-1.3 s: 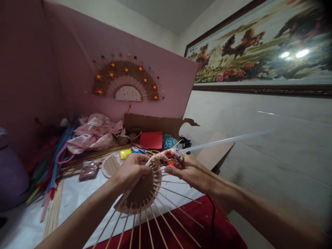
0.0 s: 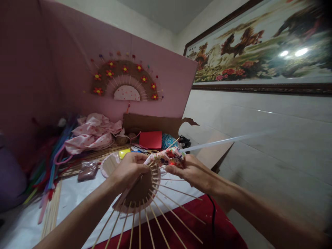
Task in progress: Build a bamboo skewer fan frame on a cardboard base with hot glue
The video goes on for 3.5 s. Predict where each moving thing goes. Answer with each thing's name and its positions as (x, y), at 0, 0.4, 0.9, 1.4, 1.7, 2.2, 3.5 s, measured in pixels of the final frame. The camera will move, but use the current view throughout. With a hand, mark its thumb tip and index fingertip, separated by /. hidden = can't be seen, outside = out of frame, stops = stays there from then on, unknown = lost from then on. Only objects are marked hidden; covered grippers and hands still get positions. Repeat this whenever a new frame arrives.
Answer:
bamboo skewer fan frame with semicircular cardboard base: (142, 187) (143, 188) (143, 188) (142, 187) (142, 187) (143, 187) (118, 159)
floral hot glue gun: (172, 155) (171, 153) (171, 154) (171, 154) (172, 154) (169, 156) (202, 161)
left hand: (151, 171)/(158, 164) (151, 172)/(159, 164) (151, 172)/(159, 163) (150, 170)/(158, 163) (151, 170)/(157, 163) (151, 171)/(158, 164) (124, 149)/(127, 143)
right hand: (165, 167)/(175, 174) (166, 163)/(174, 171) (166, 163)/(181, 171) (166, 163)/(181, 172) (167, 164)/(180, 173) (164, 166)/(172, 175) (197, 165)/(195, 164)

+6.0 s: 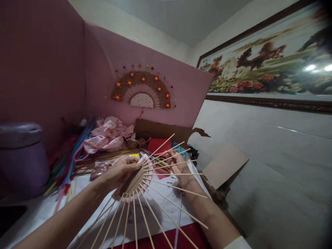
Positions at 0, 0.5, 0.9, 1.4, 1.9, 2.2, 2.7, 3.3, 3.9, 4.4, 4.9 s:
bamboo skewer fan frame with semicircular cardboard base: (136, 180) (143, 187) (142, 188) (143, 189) (143, 191) (143, 192) (141, 192) (142, 192) (141, 191) (139, 181) (141, 185)
left hand: (144, 165)/(146, 167) (152, 173)/(153, 173) (151, 174)/(153, 175) (152, 177)/(154, 178) (151, 179)/(153, 179) (152, 180)/(154, 180) (151, 181)/(154, 180) (152, 178)/(154, 181) (153, 177)/(152, 180) (146, 167)/(148, 169) (152, 168)/(154, 170)
right hand: (170, 149)/(171, 153) (163, 152)/(165, 154) (161, 154)/(164, 155) (162, 156)/(164, 156) (160, 157)/(163, 157) (160, 157)/(163, 156) (158, 158)/(162, 158) (158, 159)/(163, 159) (159, 158)/(159, 158) (170, 160)/(172, 159) (160, 158)/(154, 155)

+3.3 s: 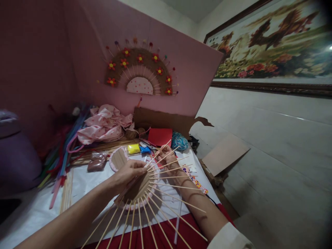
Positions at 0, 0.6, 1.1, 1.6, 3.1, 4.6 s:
bamboo skewer fan frame with semicircular cardboard base: (141, 185) (140, 183) (137, 174) (139, 179) (143, 185) (143, 187)
left hand: (151, 170)/(154, 173) (152, 170)/(152, 172) (145, 159)/(146, 161) (151, 161)/(153, 163) (156, 164)/(162, 162) (158, 167)/(162, 166)
right hand: (158, 150)/(163, 150) (159, 149)/(159, 148) (171, 151)/(173, 150) (160, 150)/(153, 146) (162, 154)/(159, 159) (161, 157)/(160, 159)

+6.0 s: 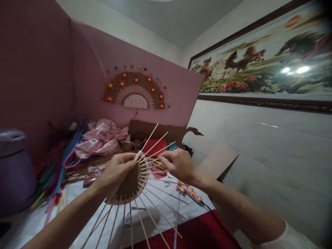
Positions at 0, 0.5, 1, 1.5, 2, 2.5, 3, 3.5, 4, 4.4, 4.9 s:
bamboo skewer fan frame with semicircular cardboard base: (132, 181) (133, 183) (125, 177) (122, 169) (123, 169) (120, 161) (112, 156) (121, 161) (120, 159) (115, 155) (122, 152)
left hand: (142, 161)/(146, 157) (144, 162)/(148, 160) (136, 158)/(138, 156) (129, 153)/(131, 150) (131, 151)/(132, 149) (124, 146)/(125, 142) (113, 142)/(113, 136) (121, 147)/(122, 143) (116, 146)/(116, 144) (109, 145)/(108, 142) (115, 145)/(111, 143)
right hand: (161, 157)/(162, 164) (153, 158)/(154, 163) (200, 139)/(198, 141) (196, 150)/(195, 153) (161, 153)/(166, 160) (189, 144)/(190, 146) (231, 158)/(234, 160) (231, 185)/(231, 192) (216, 188)/(215, 194) (206, 190)/(203, 193) (137, 200)/(135, 202)

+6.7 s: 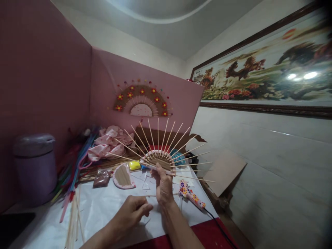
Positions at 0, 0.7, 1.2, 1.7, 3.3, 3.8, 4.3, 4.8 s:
bamboo skewer fan frame with semicircular cardboard base: (159, 162) (155, 165) (159, 163) (160, 161) (140, 176) (155, 162) (167, 166) (163, 169)
left hand: (153, 203)/(149, 217) (153, 153)/(152, 155) (156, 167)/(155, 173) unknown
right hand: (158, 164)/(160, 160) (149, 169)/(151, 164) (152, 168)/(154, 168) (160, 164)/(161, 163) (143, 182)/(142, 179) (156, 166)/(157, 170) (168, 171)/(170, 174) (166, 173)/(168, 174)

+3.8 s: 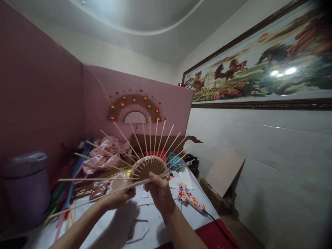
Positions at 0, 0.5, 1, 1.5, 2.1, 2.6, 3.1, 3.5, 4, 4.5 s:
bamboo skewer fan frame with semicircular cardboard base: (149, 169) (162, 171) (159, 175) (158, 176) (155, 178) (155, 178) (158, 175) (156, 175) (152, 180) (163, 171)
left hand: (137, 190)/(135, 190) (111, 155)/(107, 161) (119, 145)/(117, 149) (135, 143)/(130, 144) (142, 132)/(138, 139) (145, 141)/(144, 146) (178, 207)/(185, 219) (161, 185)/(167, 192) (137, 126)/(139, 127) (149, 200)/(150, 212)
right hand: (150, 173)/(152, 176) (163, 176)/(166, 180) (161, 179)/(164, 180) (159, 180)/(162, 178) (157, 182)/(159, 179) (156, 182)/(159, 182) (157, 178)/(160, 178) (156, 180)/(159, 180) (153, 184)/(155, 183) (161, 173)/(163, 177)

